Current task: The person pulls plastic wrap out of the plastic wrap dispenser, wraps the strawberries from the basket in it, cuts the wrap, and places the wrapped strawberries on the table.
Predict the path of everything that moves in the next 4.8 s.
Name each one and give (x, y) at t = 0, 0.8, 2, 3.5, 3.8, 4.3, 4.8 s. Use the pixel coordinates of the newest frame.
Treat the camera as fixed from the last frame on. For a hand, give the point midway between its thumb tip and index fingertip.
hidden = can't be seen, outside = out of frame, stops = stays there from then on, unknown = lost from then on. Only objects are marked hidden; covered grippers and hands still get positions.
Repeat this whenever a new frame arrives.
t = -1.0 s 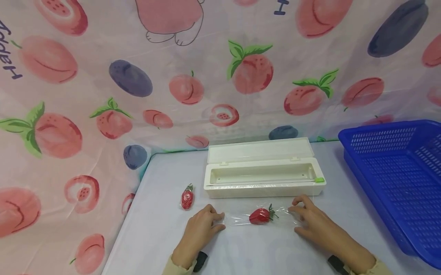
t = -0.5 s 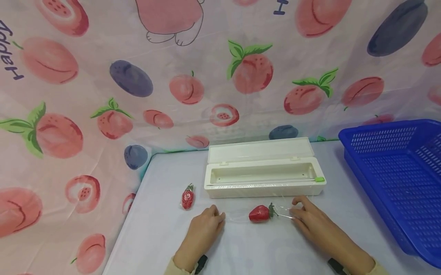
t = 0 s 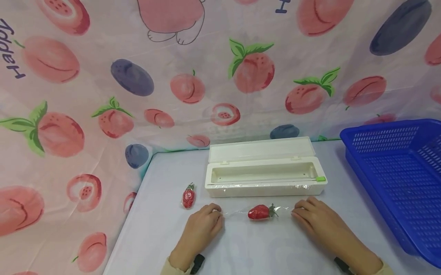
red strawberry with green leaves: (260, 212) (259, 202) (259, 197) stops
sheet of clear plastic wrap: (259, 210) (258, 202) (259, 199) (259, 198) (259, 197) (264, 195) (264, 195)
left hand: (223, 216) (222, 206) (223, 199) (222, 200) (220, 199) (223, 195) (243, 193)
right hand: (294, 215) (294, 199) (299, 193) (300, 191) (303, 191) (313, 181) (310, 177)

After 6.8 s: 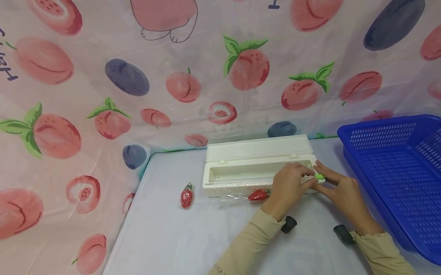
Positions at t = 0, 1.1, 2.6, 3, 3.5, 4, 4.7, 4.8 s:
green sliding cutter of the wrap dispenser: (319, 176) hidden (264, 180) (239, 182) (231, 182) (219, 182) (209, 183) (209, 183)
left hand: (316, 177) (318, 177) (266, 181) (242, 181) (232, 182) (220, 182) (209, 184) (209, 184)

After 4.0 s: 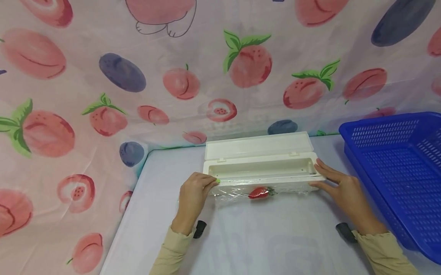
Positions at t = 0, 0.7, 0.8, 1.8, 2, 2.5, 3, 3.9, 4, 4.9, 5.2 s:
red strawberry with green leaves: (260, 193) (260, 193) (260, 193) (260, 193) (260, 193) (268, 203) (270, 202) (269, 203) (269, 204) (269, 211) (270, 211)
sheet of clear plastic wrap: (262, 192) (262, 192) (262, 192) (262, 192) (262, 192) (272, 202) (274, 201) (273, 201) (273, 201) (273, 208) (274, 208)
green sliding cutter of the wrap dispenser: (218, 181) (208, 182) stops
left hand: (219, 181) (208, 183) (208, 182) (250, 199) (260, 203) (274, 206) (273, 205) stops

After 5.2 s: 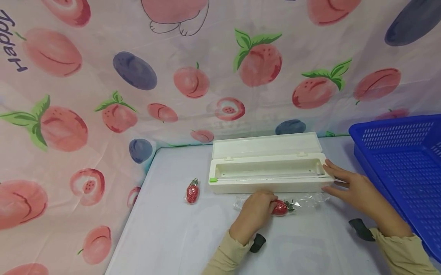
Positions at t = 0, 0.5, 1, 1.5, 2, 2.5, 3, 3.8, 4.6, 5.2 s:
red strawberry with green leaves: (280, 208) (280, 209) (270, 212) (269, 204) (276, 199) (280, 204) (277, 197) (271, 186) (270, 186) (264, 183)
sheet of clear plastic wrap: (284, 205) (285, 205) (275, 209) (274, 199) (276, 193) (280, 200) (275, 200) (270, 191) (270, 191) (266, 191)
left hand: (279, 202) (284, 209) (275, 214) (275, 204) (282, 198) (284, 202) (280, 194) (272, 182) (271, 182) (263, 178)
right hand: (323, 177) (323, 176) (324, 177) (323, 173) (303, 174) (282, 182) (284, 183) (276, 180) (269, 188) (262, 196)

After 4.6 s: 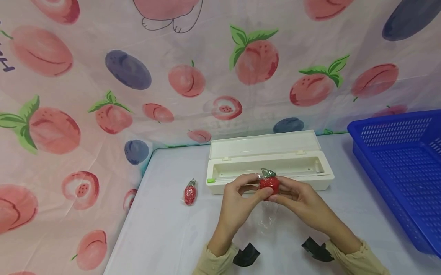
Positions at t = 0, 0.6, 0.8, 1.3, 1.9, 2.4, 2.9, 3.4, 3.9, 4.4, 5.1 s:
right hand: (267, 188) (261, 196) (259, 196) (263, 201) (272, 197) (275, 189) (275, 185) (276, 180) (271, 182) (273, 182) (275, 179)

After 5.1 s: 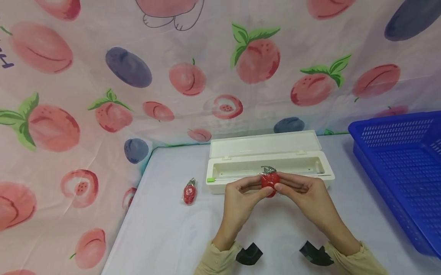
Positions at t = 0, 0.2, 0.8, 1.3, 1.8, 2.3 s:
red strawberry with green leaves: (269, 183) (269, 183) (231, 182) (202, 188) (199, 195) (200, 198)
sheet of clear plastic wrap: (269, 183) (269, 183) (232, 183) (203, 189) (200, 196) (202, 200)
left hand: (269, 183) (269, 183) (230, 183) (202, 187) (199, 195) (199, 197)
right hand: (276, 178) (274, 179) (286, 184) (301, 189) (309, 194) (310, 198)

